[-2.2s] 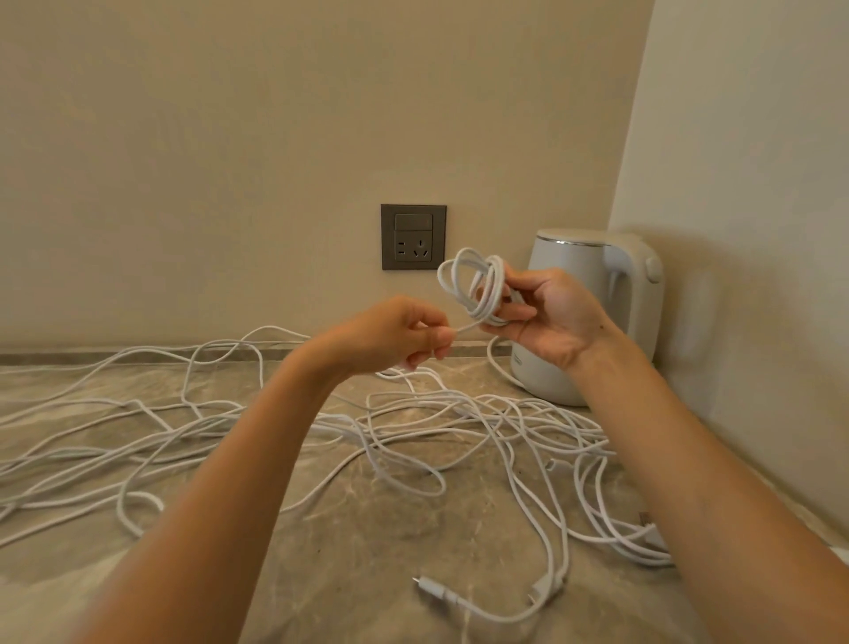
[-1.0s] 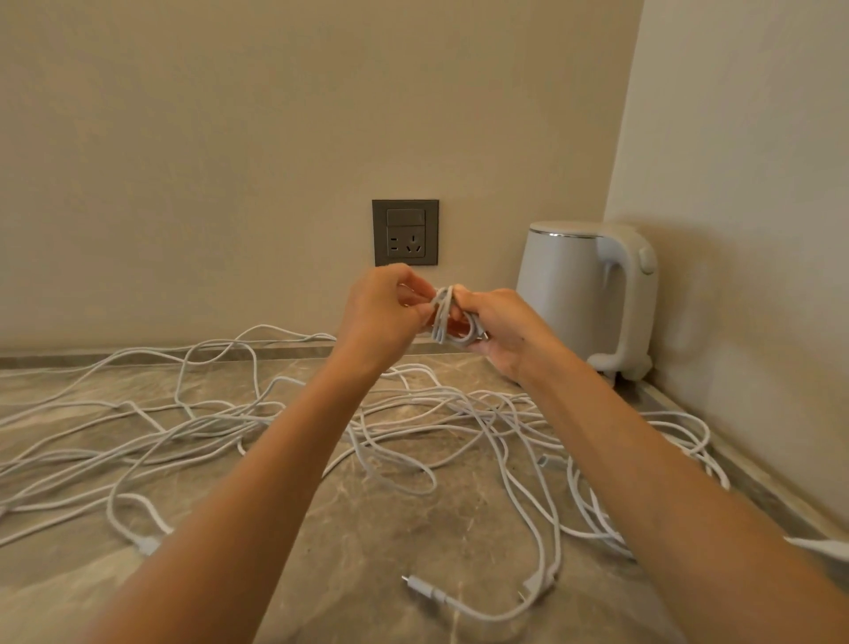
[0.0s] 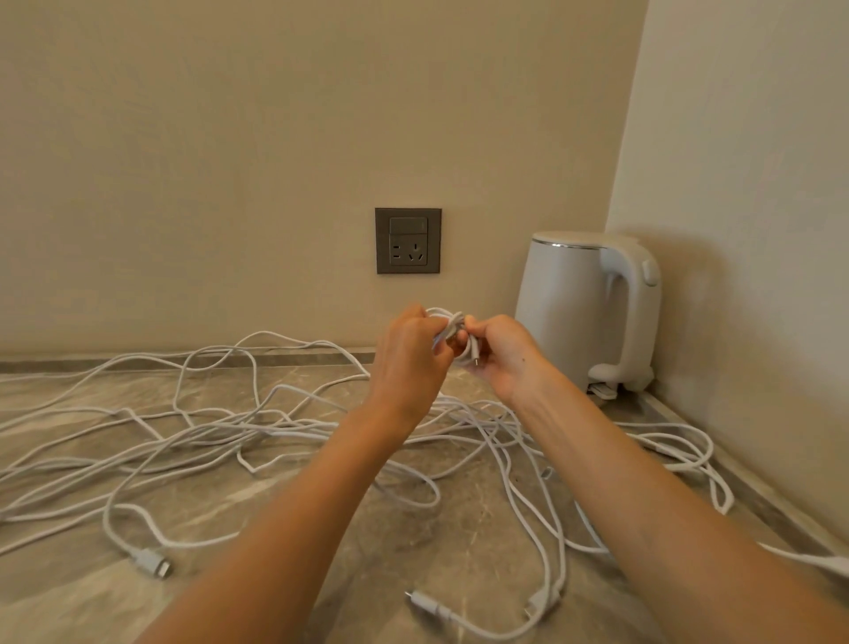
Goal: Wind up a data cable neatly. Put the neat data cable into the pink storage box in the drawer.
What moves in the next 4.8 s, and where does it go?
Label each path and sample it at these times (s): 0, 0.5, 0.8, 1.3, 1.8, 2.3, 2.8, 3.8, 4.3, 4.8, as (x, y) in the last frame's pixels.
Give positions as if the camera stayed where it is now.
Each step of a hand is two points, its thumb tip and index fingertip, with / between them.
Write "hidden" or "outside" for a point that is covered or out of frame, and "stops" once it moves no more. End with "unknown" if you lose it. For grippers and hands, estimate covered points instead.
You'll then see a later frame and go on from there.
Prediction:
white data cable: (454, 333) (439, 329) (438, 341) (435, 337) (435, 323) (424, 325) (91, 433) hidden hidden hidden
left hand: (461, 325)/(451, 336) (431, 322)/(433, 313) (409, 336)/(428, 329) (415, 330)/(430, 328) (431, 315)/(442, 332) (398, 315)/(410, 334) (54, 413)/(51, 413) unknown
right hand: (460, 326)/(451, 327) (447, 319)/(432, 332) (441, 328)/(427, 339) (443, 320)/(415, 331) (444, 313)/(428, 308) (437, 312)/(420, 304) (102, 409)/(69, 422) unknown

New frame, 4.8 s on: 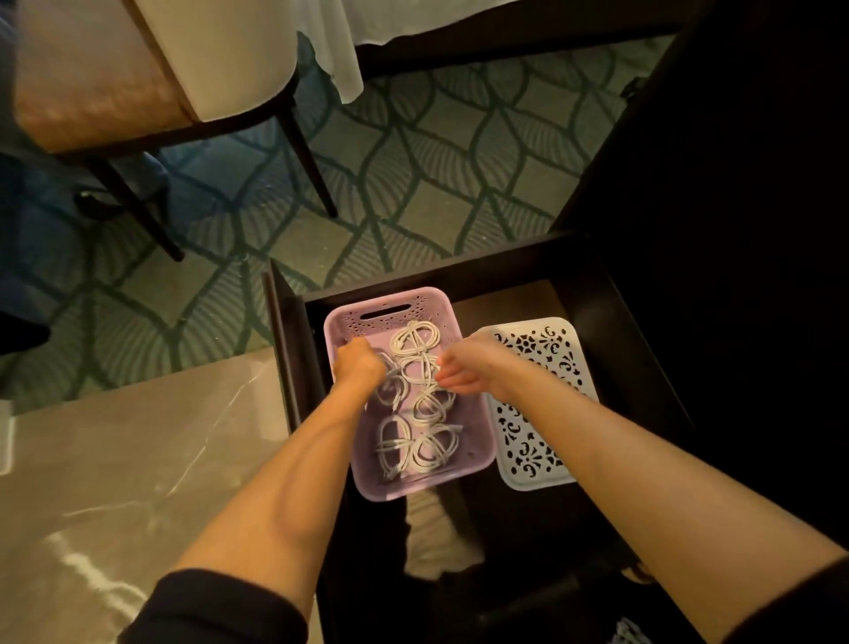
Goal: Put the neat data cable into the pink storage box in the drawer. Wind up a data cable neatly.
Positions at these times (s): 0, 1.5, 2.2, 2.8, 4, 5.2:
left hand: (377, 362)/(364, 356) (751, 87)/(744, 89) unknown
right hand: (443, 358)/(438, 362) outside unknown

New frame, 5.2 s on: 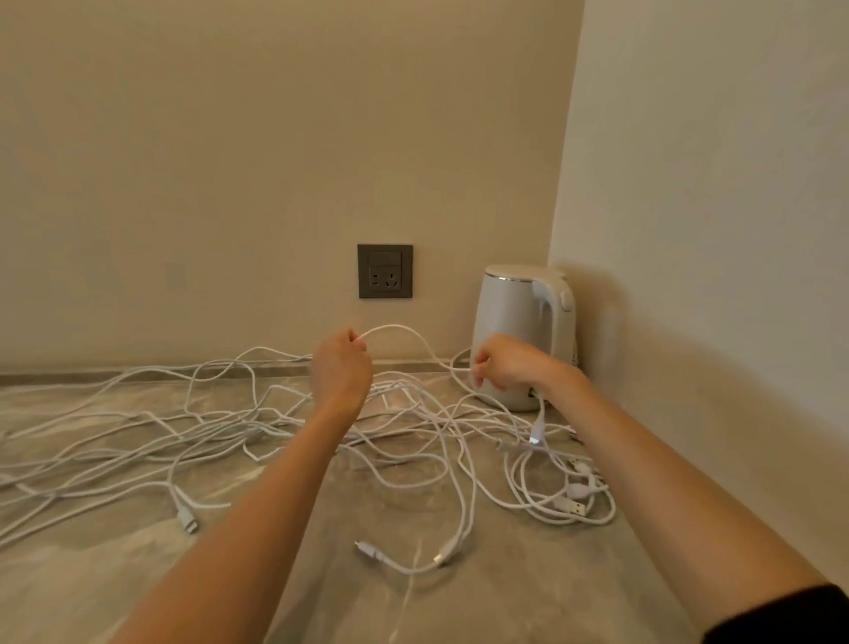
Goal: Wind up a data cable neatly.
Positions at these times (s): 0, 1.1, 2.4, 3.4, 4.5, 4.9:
white data cable: (422, 340) (377, 392) (402, 321) (441, 346) (437, 329) (444, 327)
left hand: (353, 344)/(365, 354) (387, 373)/(382, 389) (385, 296)/(387, 325) (437, 366)/(430, 385) (405, 391)/(409, 396) (414, 369)/(416, 388)
right hand: (469, 368)/(471, 384) (396, 294)/(404, 346) (420, 282)/(418, 335) (454, 273)/(431, 332) (473, 279)/(446, 296) (467, 274)/(428, 328)

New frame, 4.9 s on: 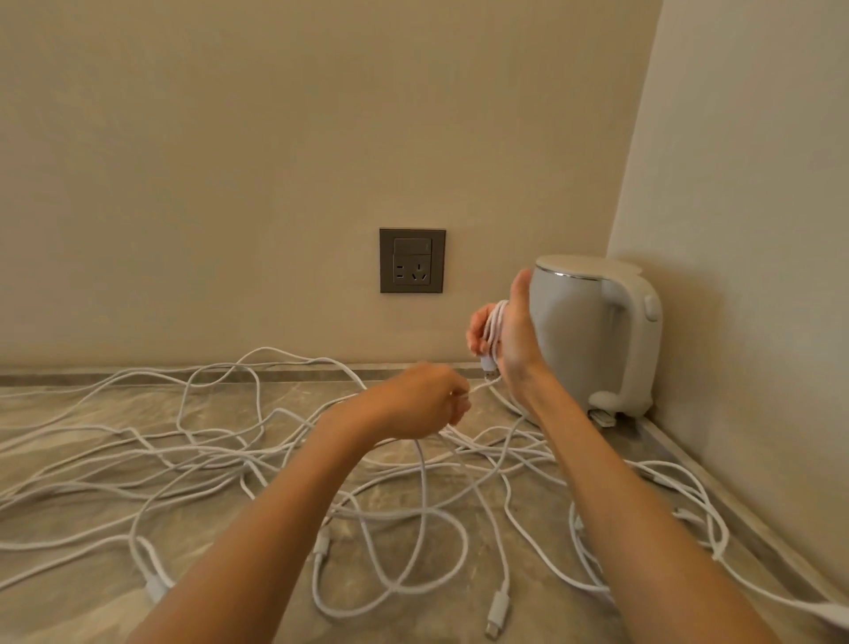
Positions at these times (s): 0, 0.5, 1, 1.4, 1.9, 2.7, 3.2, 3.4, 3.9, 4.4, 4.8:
white data cable: (492, 339) (466, 365) (457, 356) (463, 349) (484, 337) (467, 363) (468, 350) (485, 337) (470, 348) (459, 364) (485, 343)
left hand: (452, 391)/(455, 415) (442, 323)/(435, 348) (431, 316)/(424, 343) (429, 371)/(428, 397) (438, 410)/(452, 425) (436, 337)/(425, 340) (424, 402)/(434, 399) (431, 424)/(449, 425) (428, 360)/(435, 361) (434, 326)/(426, 343) (432, 396)/(454, 403)
right hand: (523, 271)/(472, 339) (467, 287)/(454, 385) (468, 287)/(469, 370) unknown

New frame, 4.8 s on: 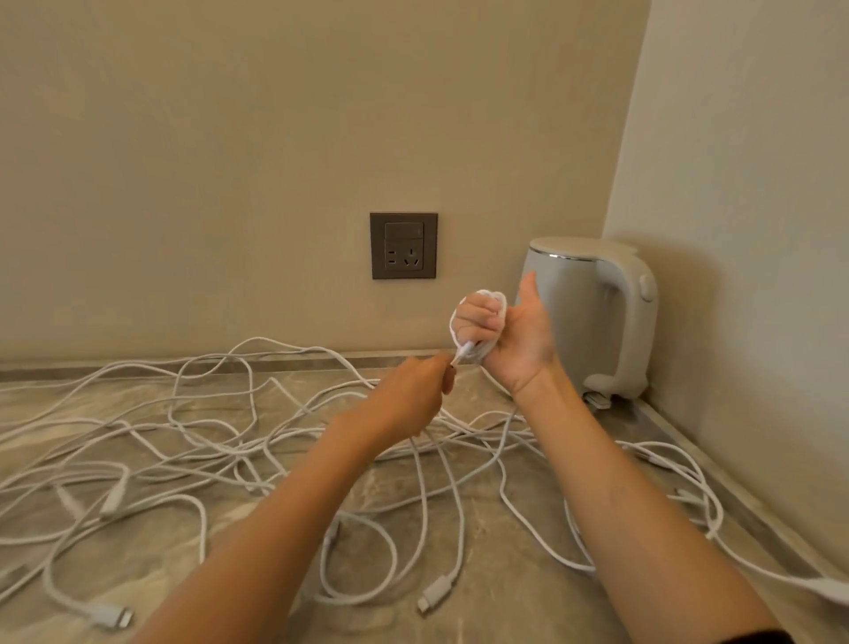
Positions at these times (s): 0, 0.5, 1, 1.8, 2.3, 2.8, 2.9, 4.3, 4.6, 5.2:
white data cable: (479, 327) (475, 330) (464, 364) (492, 322) (475, 332) (469, 346) (491, 339) (442, 345) (406, 310) (415, 317)
left hand: (426, 382)/(449, 389) (441, 363)/(448, 378) (427, 303)/(411, 322) (434, 402)/(450, 410) (438, 338)/(445, 352) (410, 301)/(409, 329) (404, 314)/(403, 339) (425, 312)/(422, 318) (379, 290)/(390, 296) (386, 287)/(399, 318)
right hand: (528, 259)/(489, 303) (491, 261)/(453, 339) (457, 278)/(463, 379) (537, 247)/(493, 294) (476, 269)/(466, 350) (466, 272)/(459, 354) (497, 268)/(479, 331) (468, 274)/(441, 328) (399, 302)/(389, 318) (422, 294)/(421, 321)

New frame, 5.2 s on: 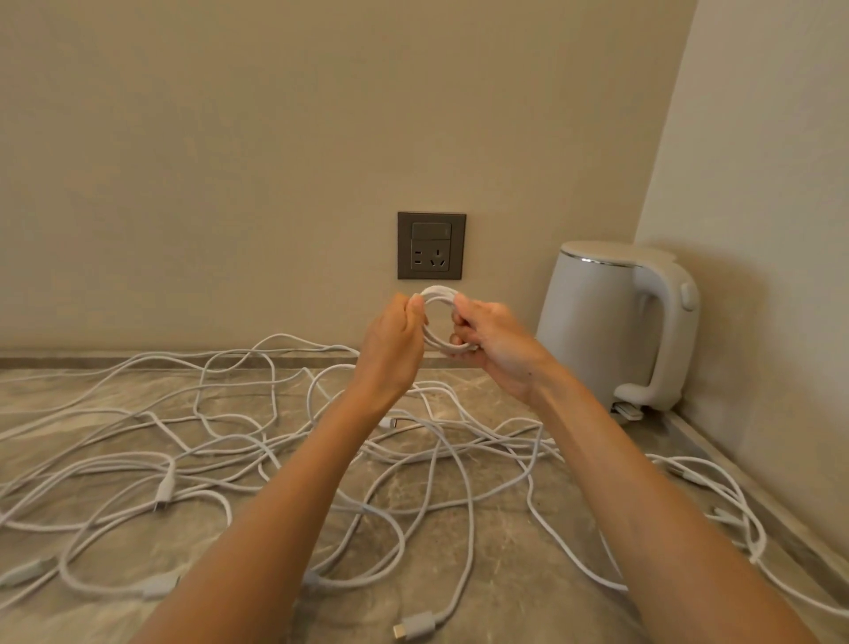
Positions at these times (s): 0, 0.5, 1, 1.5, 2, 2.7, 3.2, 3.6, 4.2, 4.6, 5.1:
white data cable: (443, 319) (458, 307) (472, 325) (431, 352) (422, 366) (471, 317) (457, 351) (442, 378) (471, 342) (470, 322) (471, 326)
left hand: (415, 288)/(427, 320) (435, 325)/(431, 357) (458, 358)/(451, 376) (427, 309)/(418, 327) (427, 305)/(411, 340) (454, 363)/(449, 385) (445, 343)/(437, 347) (441, 327)/(422, 330) (442, 347)/(448, 370) (442, 349)/(452, 352) (457, 373)/(477, 362)
right hand: (451, 296)/(449, 323) (474, 283)/(478, 311) (485, 299)/(483, 328) (425, 330)/(424, 357) (422, 350)/(414, 366) (487, 301)/(486, 329) (466, 335)/(468, 354) (442, 362)/(458, 382) (462, 335)/(467, 353) (474, 314)/(465, 326) (473, 324)/(462, 331)

